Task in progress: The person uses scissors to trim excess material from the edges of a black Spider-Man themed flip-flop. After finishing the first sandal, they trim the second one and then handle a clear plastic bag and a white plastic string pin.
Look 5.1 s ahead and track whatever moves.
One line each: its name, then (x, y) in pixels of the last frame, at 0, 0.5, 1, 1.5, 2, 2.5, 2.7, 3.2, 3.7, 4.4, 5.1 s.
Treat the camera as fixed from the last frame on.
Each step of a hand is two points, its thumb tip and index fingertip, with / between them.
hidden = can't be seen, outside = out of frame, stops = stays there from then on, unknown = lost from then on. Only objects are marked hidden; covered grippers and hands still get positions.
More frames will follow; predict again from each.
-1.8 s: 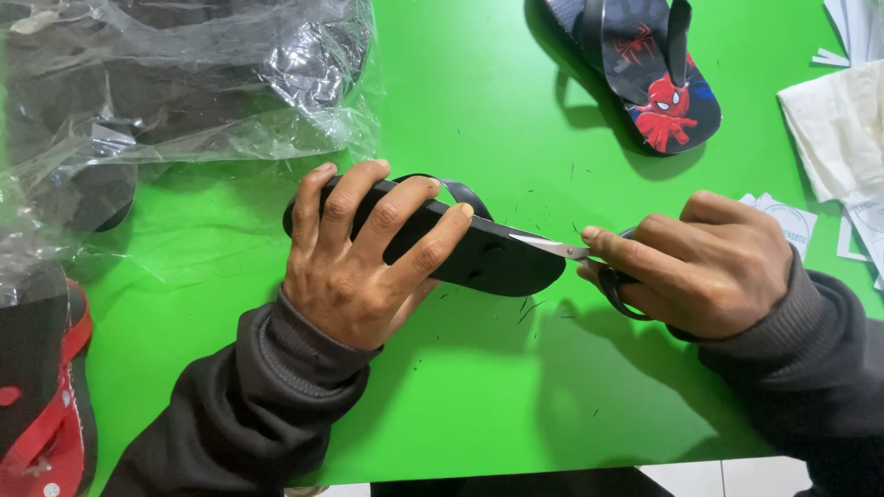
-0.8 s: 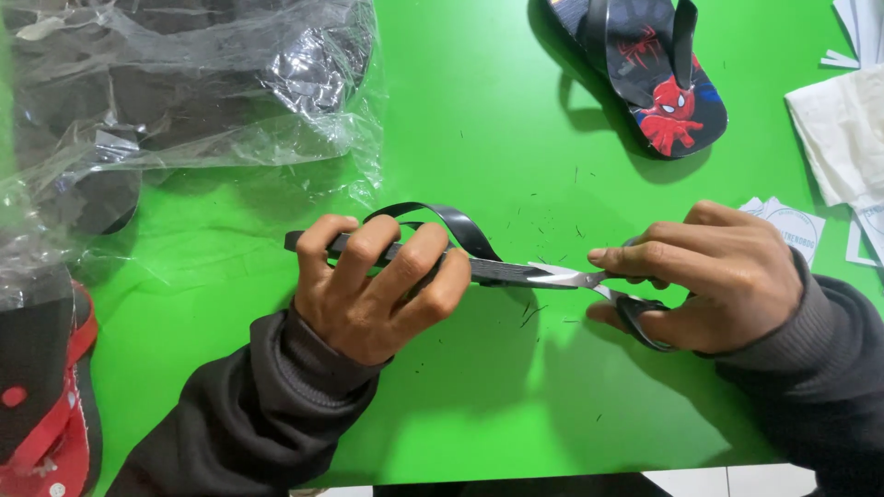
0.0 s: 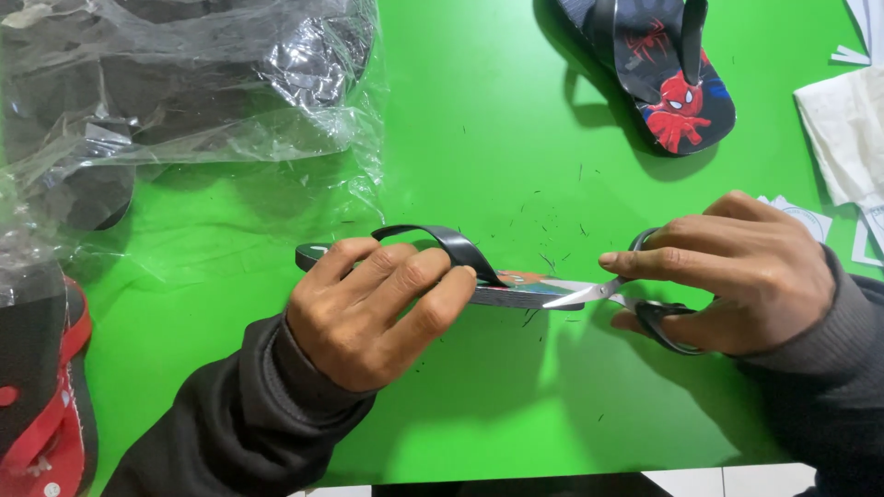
black Spider-Man flip-flop: (442, 276) (441, 287) (437, 285) (421, 269) (419, 264) (418, 265) (416, 265) stops
black-handled scissors: (609, 290) (607, 317) (605, 312) (594, 296) (588, 290) (589, 290) (588, 290) (588, 291) (585, 296) stops
left hand: (455, 285)/(467, 275) (465, 280)/(478, 267) (454, 276)/(465, 276) (422, 261)/(450, 261) (416, 259)/(443, 257) (419, 264)/(444, 256) (410, 267)/(441, 257) (416, 266)/(440, 258) (417, 267)/(441, 261) (417, 258)/(438, 264) (418, 260)/(438, 262)
right hand: (624, 312)/(610, 265) (631, 304)/(612, 283) (622, 313)/(609, 275) (599, 301)/(599, 258) (580, 298)/(591, 257) (598, 290)/(594, 256) (602, 285)/(593, 256) (611, 279)/(593, 257) (612, 285)/(594, 260) (623, 294)/(600, 268) (614, 301)/(599, 269)

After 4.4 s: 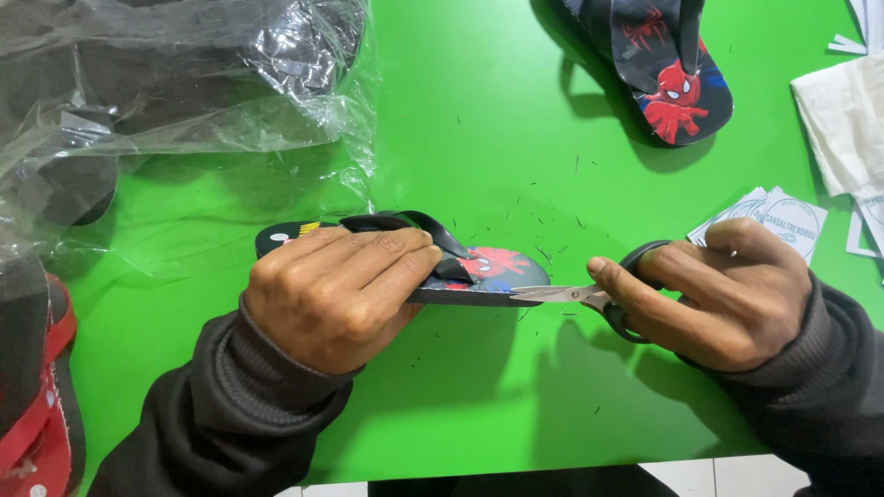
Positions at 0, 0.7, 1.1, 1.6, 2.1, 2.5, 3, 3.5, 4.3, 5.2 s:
black-handled scissors: (586, 294) (581, 295) (573, 294) (572, 294) (566, 297) (553, 309) (592, 285) (596, 297) (562, 292) (564, 292)
right hand: (621, 289)/(598, 262) (612, 295)/(596, 263) (599, 296)/(586, 259) (601, 295)/(591, 264) (602, 304)/(586, 269) (563, 317)/(566, 277) (586, 299)/(605, 246) (590, 324)/(604, 272) (575, 304)/(580, 264) (569, 310)/(581, 261)

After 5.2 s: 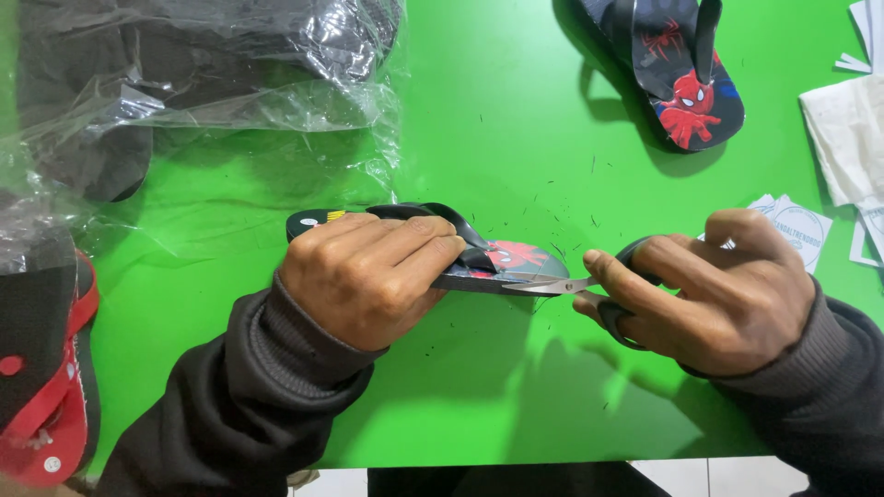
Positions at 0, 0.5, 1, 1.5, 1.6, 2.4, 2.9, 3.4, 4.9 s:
black Spider-Man flip-flop: (428, 253) (442, 246) (440, 239) (420, 253) (414, 265) (426, 282) (428, 284) (429, 285) (420, 280)
black-handled scissors: (580, 286) (637, 252) (634, 259) (619, 288) (605, 295) (579, 317) (580, 321) stops
left hand: (435, 245)/(451, 251) (483, 290)/(483, 292) (482, 290)/(486, 297) (451, 260)/(461, 255) (435, 269)/(438, 269) (451, 276)/(448, 292) (455, 279)/(447, 298) (457, 278)/(449, 296) (469, 270)/(444, 303)
right hand: (584, 304)/(598, 256) (616, 307)/(599, 241) (603, 314)/(592, 251) (591, 325)/(606, 256) (580, 334)/(594, 267) (555, 329)/(574, 282) (553, 339)/(568, 278) (551, 339)/(569, 282) (580, 331)/(584, 283)

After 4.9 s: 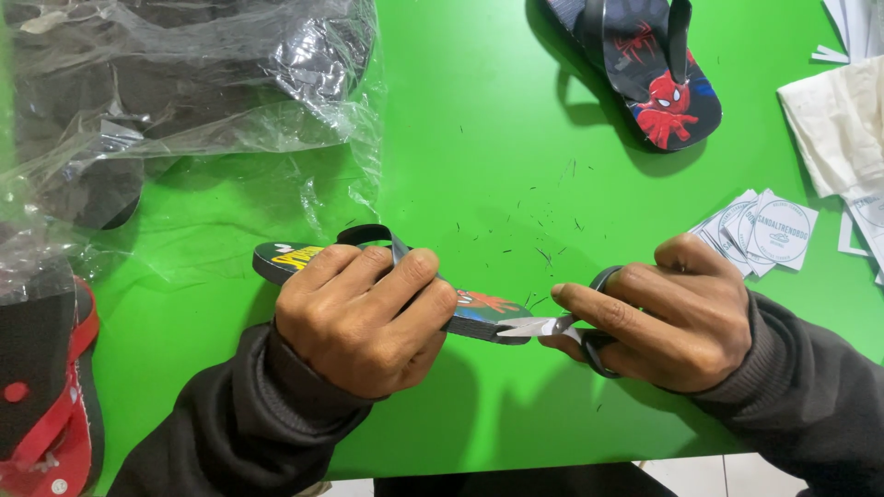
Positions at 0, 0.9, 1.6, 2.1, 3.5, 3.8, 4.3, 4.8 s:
black Spider-Man flip-flop: (395, 290) (389, 288) (386, 285) (389, 229) (420, 287) (411, 308) (428, 308) (433, 309)
black-handled scissors: (562, 326) (564, 322) (562, 324) (607, 263) (612, 318) (576, 323) (575, 332) (577, 337)
left hand: (442, 278)/(421, 311) (497, 293)/(427, 308) (504, 293)/(437, 305) (500, 270)/(500, 259) (458, 347)/(462, 288) (441, 329)/(441, 298) (460, 343)/(458, 305) (467, 344)/(463, 306)
right hand: (560, 333)/(562, 285) (553, 337)/(567, 286) (552, 345)/(569, 294) (581, 313)/(569, 258) (568, 356)/(566, 288) (541, 361)/(558, 295) (555, 346)/(559, 294) (556, 351)/(564, 295)

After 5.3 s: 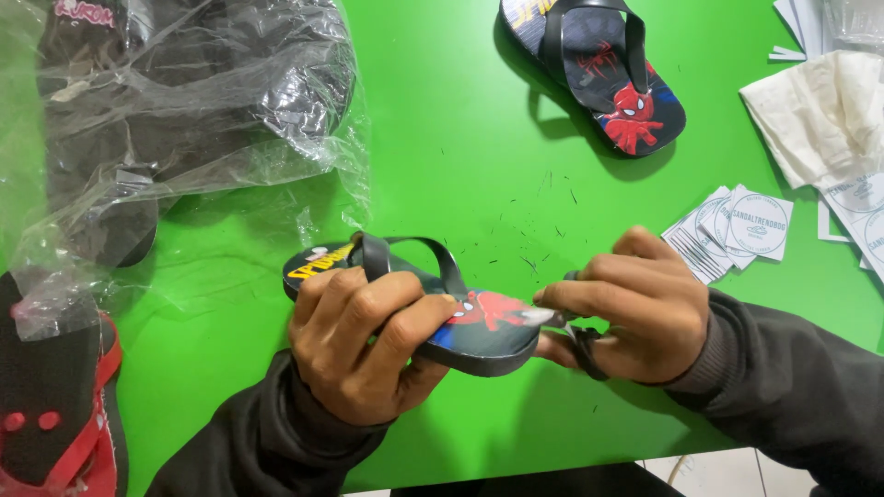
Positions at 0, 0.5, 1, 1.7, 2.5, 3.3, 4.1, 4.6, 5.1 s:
black Spider-Man flip-flop: (412, 301) (402, 258) (420, 252) (432, 255) (471, 235) (475, 234) (464, 207) (481, 131) (465, 43)
black-handled scissors: (564, 320) (597, 262) (607, 254) (612, 237) (640, 207) (643, 202) (646, 207) (781, 80) (712, 107)
left hand: (437, 335)/(448, 299) (494, 312)/(506, 289) (372, 304)/(265, 203) (291, 247)/(276, 186) (251, 257)/(289, 188) (352, 250)/(326, 196) (400, 259)/(385, 195) (443, 88)/(399, 59) outside
right hand: (536, 347)/(546, 299) (557, 307)/(539, 267) (565, 296)/(560, 268) (575, 284)/(577, 275) (608, 231)/(606, 217) (609, 219)/(599, 203) (603, 231)/(605, 211) (729, 134)/(763, 41) (713, 128)/(739, 101)

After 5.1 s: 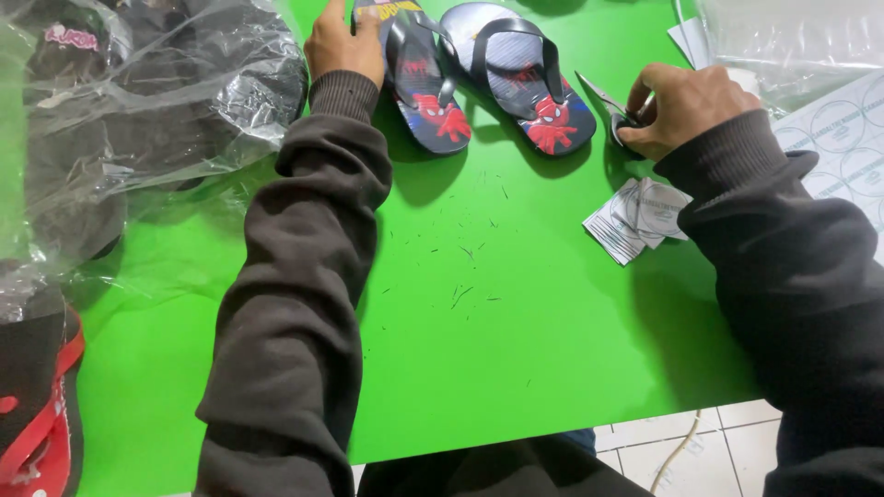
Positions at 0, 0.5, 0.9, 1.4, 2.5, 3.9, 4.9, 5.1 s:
black Spider-Man flip-flop: (519, 77) (519, 77) (494, 77) (483, 69) (499, 52) (398, 125) (396, 90) (390, 94)
black-handled scissors: (616, 113) (618, 128) (618, 128) (618, 128) (618, 128) (618, 128) (570, 114) (557, 156)
left hand: (369, 11)/(358, 9) (430, 108)/(410, 49) (421, 163)/(425, 112) (417, 166)/(423, 120) (444, 173)/(437, 111) (422, 97)/(405, 127) (423, 89)/(438, 97) (418, 96)/(431, 103)
right hand: (626, 133)/(645, 110) (596, 166)/(567, 87) (527, 172)/(507, 111) (502, 161)/(481, 147) (539, 126)/(530, 79) (561, 109)/(565, 66) (595, 149)/(586, 95) (571, 176)/(571, 125)

